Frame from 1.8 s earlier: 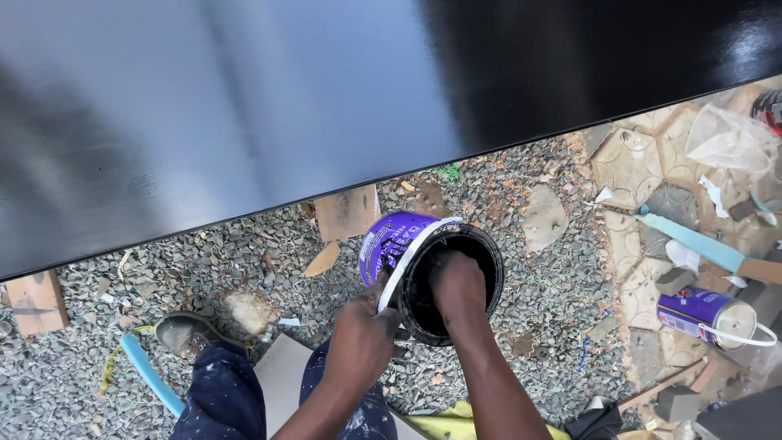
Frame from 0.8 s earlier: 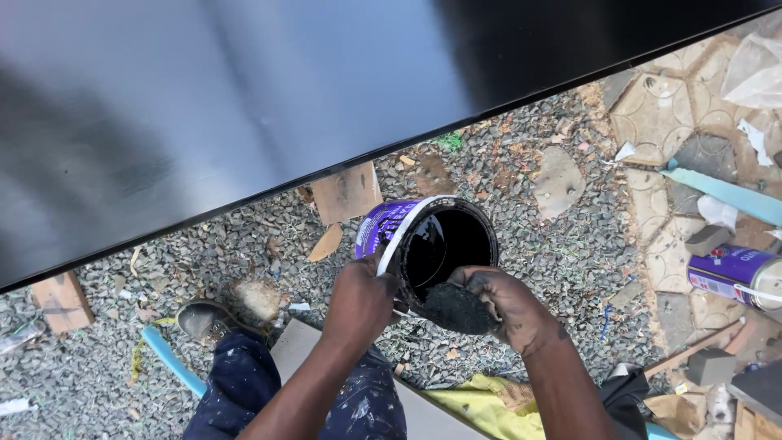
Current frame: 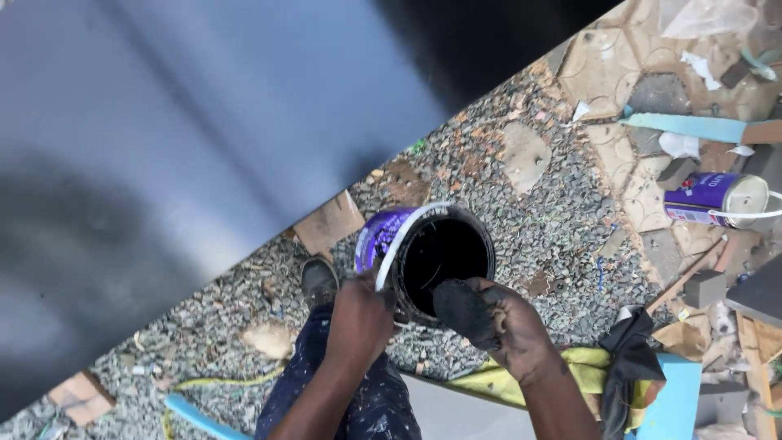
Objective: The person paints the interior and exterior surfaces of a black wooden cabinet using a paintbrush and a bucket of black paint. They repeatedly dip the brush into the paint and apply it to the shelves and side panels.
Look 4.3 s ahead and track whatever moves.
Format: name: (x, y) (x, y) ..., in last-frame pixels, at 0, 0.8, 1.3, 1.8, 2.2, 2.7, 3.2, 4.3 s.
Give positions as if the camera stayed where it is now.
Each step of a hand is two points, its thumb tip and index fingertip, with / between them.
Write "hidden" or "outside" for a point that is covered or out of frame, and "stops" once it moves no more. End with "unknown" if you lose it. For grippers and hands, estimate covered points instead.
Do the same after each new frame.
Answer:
purple bucket of black paint: (428, 263) (502, 192) (646, 86) (682, 54) (651, 87) (559, 141) (420, 241) outside
black-stained cloth applicator pad: (468, 312) (528, 220) outside outside outside (532, 11) (352, 132) outside
left hand: (389, 305)/(383, 317) (468, 222)/(473, 212) (620, 129)/(618, 132) (642, 85)/(642, 85) (608, 120)/(600, 109) (527, 187)/(526, 160) (393, 295)/(400, 266) outside
right hand: (473, 292)/(462, 285) (545, 199)/(532, 195) outside outside outside (535, 2)/(523, 2) (353, 126)/(352, 125) outside

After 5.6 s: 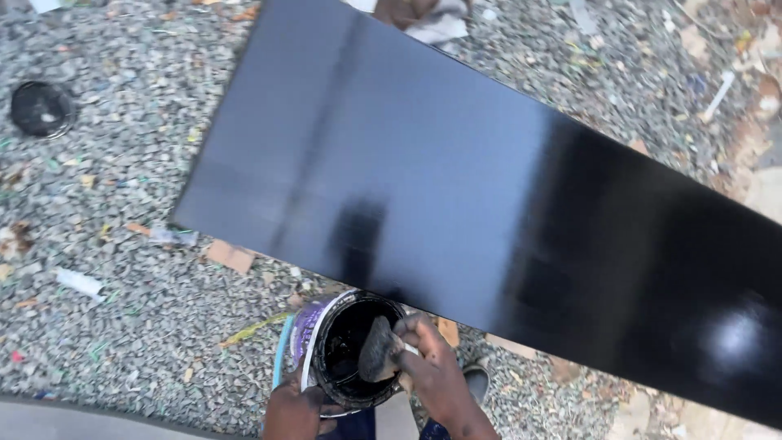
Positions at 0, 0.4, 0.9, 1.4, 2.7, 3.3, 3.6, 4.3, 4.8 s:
purple bucket of black paint: (351, 348) (471, 386) (489, 387) (471, 384) (470, 385) (470, 387) (464, 386) (470, 384) (473, 375)
black-stained cloth applicator pad: (382, 350) (510, 408) (570, 386) (604, 307) (590, 303) (552, 318) (563, 352) (581, 305) (516, 403)
left hand: (317, 391)/(310, 357) (448, 419)/(426, 386) (480, 423)/(455, 399) (445, 403)/(420, 375) (442, 410)/(431, 377) (440, 407)/(430, 377) (433, 402)/(423, 377) (442, 400)/(425, 372) (446, 392)/(431, 360)
right hand: (392, 348)/(391, 339) (527, 421)/(516, 395) (577, 399)/(550, 381) (581, 311)/(596, 297) (590, 294)/(600, 285) (555, 313)/(561, 299) (561, 354)/(549, 336) (578, 310)/(585, 296) (515, 403)/(512, 398)

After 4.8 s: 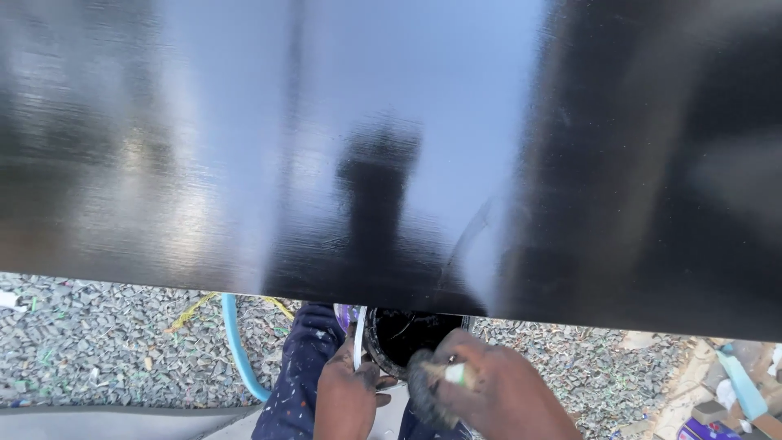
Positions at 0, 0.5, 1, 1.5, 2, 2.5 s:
black-stained cloth applicator pad: (437, 385) (497, 215) (433, 359) (497, 208) (429, 366) (474, 404)
left hand: (367, 368)/(356, 326) (374, 374)/(360, 331) (361, 379)/(354, 330) (370, 369)/(364, 328) (356, 373)/(353, 330) (363, 389)/(357, 337)
right hand: (434, 387)/(434, 378) (485, 236)/(497, 215) (440, 372)/(442, 351) (480, 221)/(487, 213) (453, 377)/(440, 354) (485, 371)/(465, 358)

